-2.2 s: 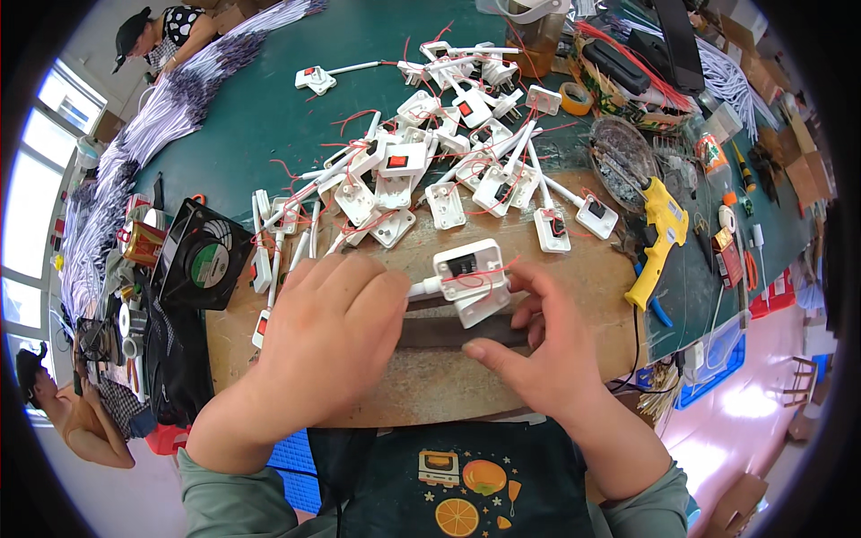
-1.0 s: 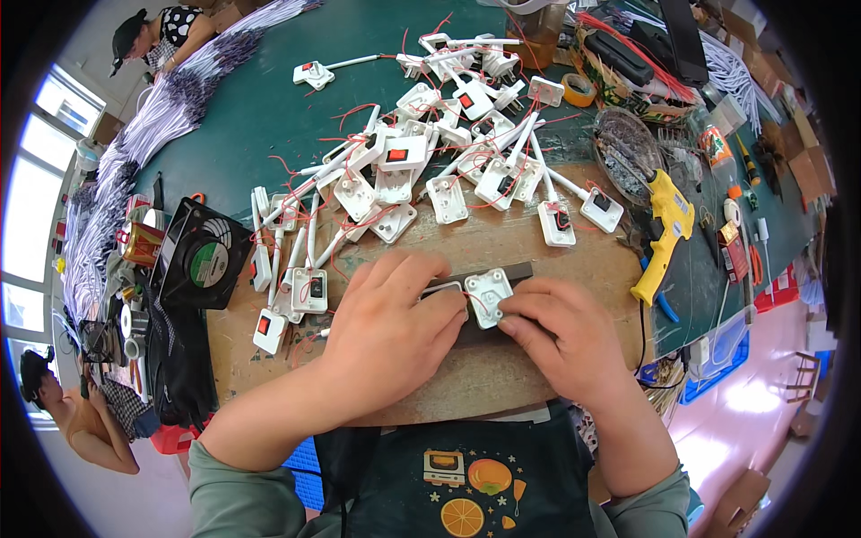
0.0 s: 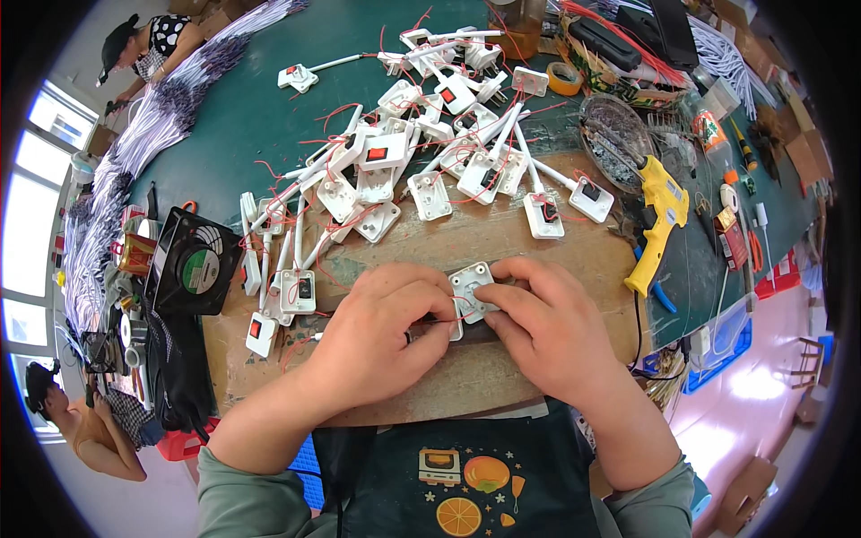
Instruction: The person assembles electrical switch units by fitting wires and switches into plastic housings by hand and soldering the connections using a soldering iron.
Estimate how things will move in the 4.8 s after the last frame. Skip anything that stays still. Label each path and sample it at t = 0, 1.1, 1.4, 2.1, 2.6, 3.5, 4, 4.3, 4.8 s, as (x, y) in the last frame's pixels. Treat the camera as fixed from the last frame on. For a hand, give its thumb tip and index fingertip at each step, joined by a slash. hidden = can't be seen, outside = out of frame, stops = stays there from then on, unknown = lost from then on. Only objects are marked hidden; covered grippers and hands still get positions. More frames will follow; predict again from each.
white switch unit with stem and red wires: (468, 293) (478, 287) (477, 293) (472, 304) (475, 294) (463, 324) (461, 335) (458, 339) (456, 348)
left hand: (445, 328)/(443, 318) (473, 317)/(471, 304) (468, 320)/(469, 306) (463, 303)/(460, 295) (460, 300)/(455, 296) (460, 303)/(457, 295) (468, 308)/(460, 299) (464, 309)/(457, 300) (464, 315)/(455, 303)
right hand: (495, 319)/(488, 292) (499, 322)/(495, 304) (497, 315)/(494, 296) (476, 356)/(473, 324) (475, 360)/(461, 338) (458, 367)/(462, 333) (494, 339)/(496, 307) (493, 310)/(491, 296) (490, 304)/(492, 294)

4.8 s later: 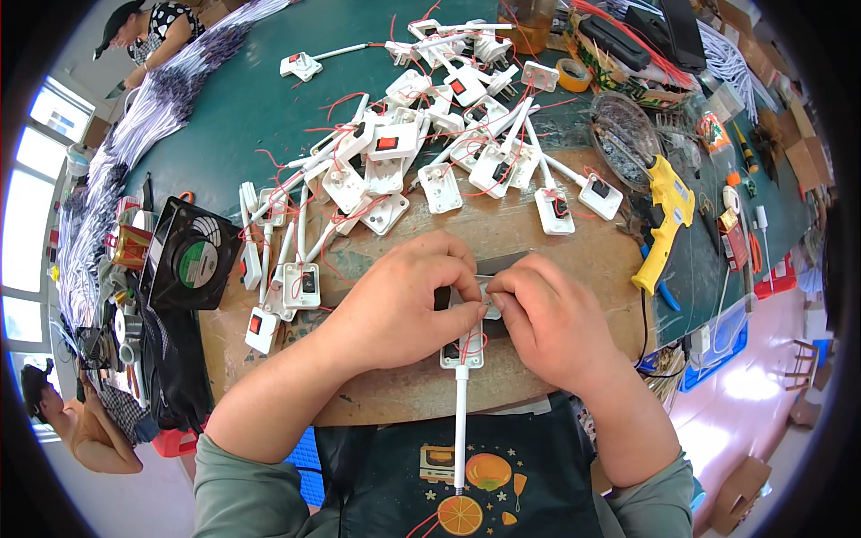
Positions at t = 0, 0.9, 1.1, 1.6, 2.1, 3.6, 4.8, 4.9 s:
white switch unit with stem and red wires: (464, 344) (486, 333) (494, 334) (498, 337) (507, 331) stops
yellow soldering gun: (670, 200) (670, 200) (670, 200) (672, 197) (723, 218) (638, 381) (631, 392) (631, 391)
right hand: (499, 300)/(501, 289) (552, 355)/(544, 320) (669, 276)/(671, 262) (661, 242)/(674, 268) (696, 254)/(713, 246) (598, 428)/(603, 390) (589, 431)/(593, 412) (591, 432)/(593, 414)

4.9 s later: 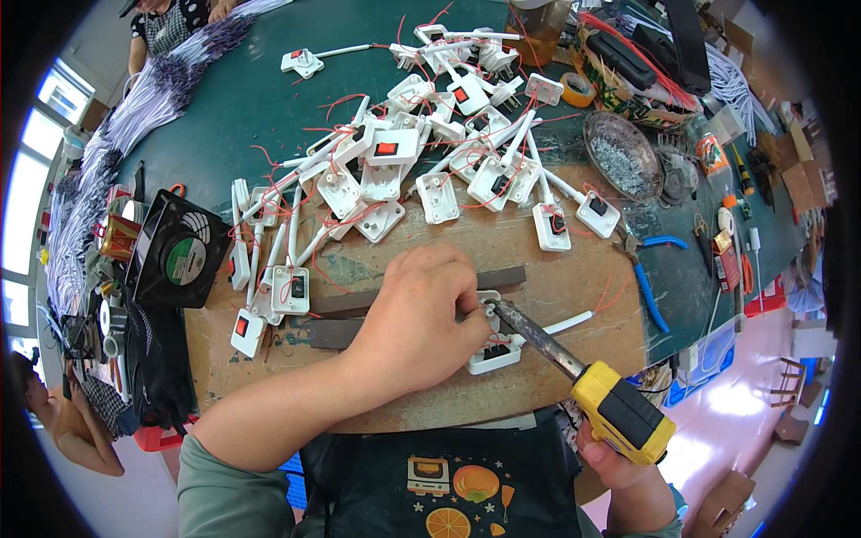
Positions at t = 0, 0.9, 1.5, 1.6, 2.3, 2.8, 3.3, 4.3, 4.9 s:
white switch unit with stem and red wires: (496, 350) (495, 349) (493, 349) (493, 350) (490, 347) (493, 347) (512, 365) hidden hidden
yellow soldering gun: (620, 410) (619, 411) (664, 403) (698, 379) (672, 213) (667, 221) stops
white switch unit with stem and red wires: (339, 186) (339, 186) (339, 186) (339, 186) (339, 186) (339, 186) (339, 186) (343, 184) (324, 159)
left hand: (469, 315)/(454, 312) (468, 316)/(454, 313) (467, 315)/(453, 312) (467, 316)/(454, 314) (468, 314)/(453, 315) (467, 313)/(452, 311) (476, 296)/(445, 296) (301, 166)/(301, 148) (330, 110)/(330, 95)
right hand: (578, 448)/(581, 430) (576, 451)/(580, 417) (622, 455)/(616, 397) (669, 429)/(644, 361) (670, 215)/(654, 237) (646, 294)/(659, 270) (578, 359)/(576, 341) (592, 452)/(594, 446) (562, 421)/(566, 407)

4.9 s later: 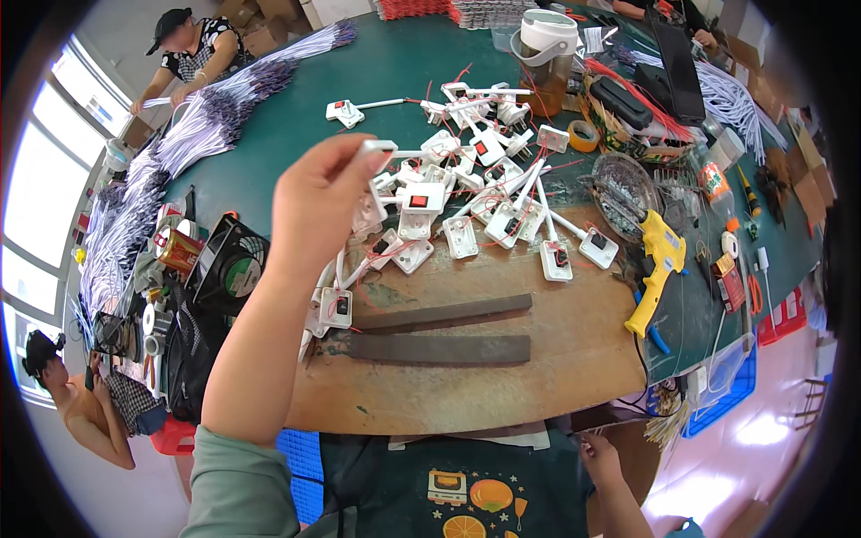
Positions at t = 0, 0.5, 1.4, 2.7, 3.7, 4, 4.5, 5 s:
white switch unit with stem and red wires: (370, 202) (503, 308) (498, 308) (481, 338) (469, 325) (473, 322) (470, 341) (470, 336)
left hand: (377, 164)/(376, 150) (477, 309)/(474, 281) (473, 283)/(478, 271) (450, 351)/(460, 341) (432, 334)/(450, 322) (433, 332)/(446, 319) (455, 350)/(458, 344) (459, 347)/(463, 340)
right hand: (578, 449)/(582, 436) (572, 448)/(571, 431) (523, 361)/(519, 343) (534, 340)/(507, 310) (508, 341)/(475, 294) (502, 352)/(487, 300) (497, 354)/(485, 307) (495, 351)/(491, 301)

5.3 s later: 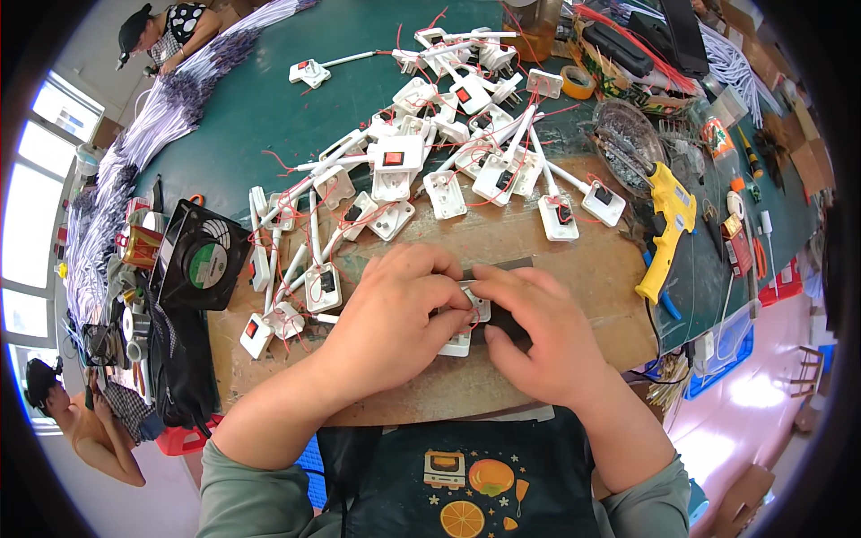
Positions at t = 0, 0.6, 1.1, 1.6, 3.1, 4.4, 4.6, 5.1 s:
yellow soldering gun: (673, 207) (673, 207) (673, 207) (674, 203) (644, 359) (653, 338) (647, 337) (654, 334)
white switch unit with stem and red wires: (465, 323) (462, 329) (477, 316) (477, 314) (483, 311) stops
right hand: (493, 329)/(479, 284) (486, 310)/(487, 297) (674, 272)/(679, 273) (661, 245)/(671, 256) (621, 416)/(615, 375) (643, 396)/(633, 363) (640, 394)/(631, 364) (648, 393)/(630, 345)

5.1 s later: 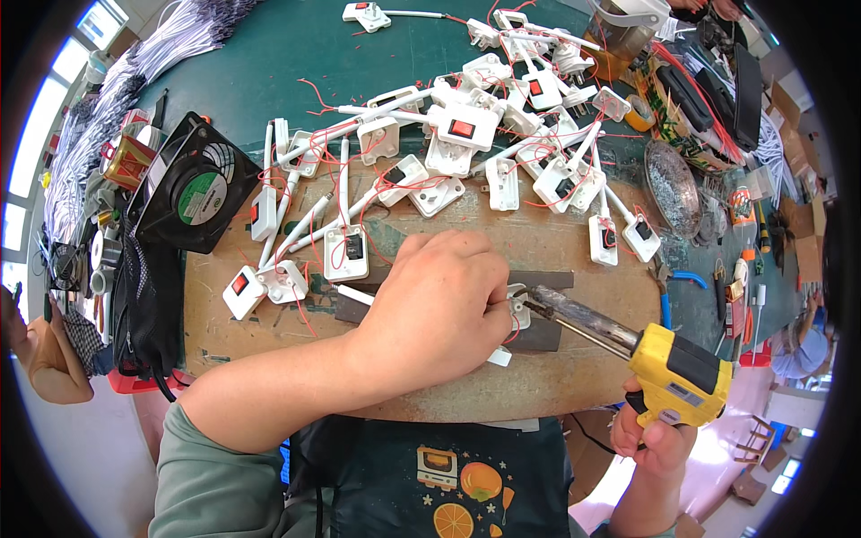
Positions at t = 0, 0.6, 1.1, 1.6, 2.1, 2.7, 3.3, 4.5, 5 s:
yellow soldering gun: (678, 377) (749, 321) (707, 260) (702, 275) stops
white switch unit with stem and red wires: (517, 316) (509, 315) (507, 316) (508, 319) (549, 467) (592, 474) hidden hidden hidden
white switch unit with stem and red wires: (346, 253) (346, 253) (346, 253) (346, 253) (346, 253) (346, 253) (344, 243) (458, 366) (492, 341)
left hand: (495, 306)/(482, 302) (486, 304)/(477, 303) (486, 303)/(475, 304) (486, 306)/(478, 307) (530, 477)/(539, 468) (333, 206)/(327, 183) (346, 210)/(344, 193) (435, 394)/(475, 337) (465, 354)/(509, 311)
right hand: (650, 428)/(636, 378) (749, 348)/(706, 314) (709, 275)/(686, 279) (702, 328)/(707, 309) (557, 392)/(488, 389) (579, 478)/(574, 475) (564, 454)/(568, 444) (502, 392)/(514, 347) (540, 379)/(532, 360)

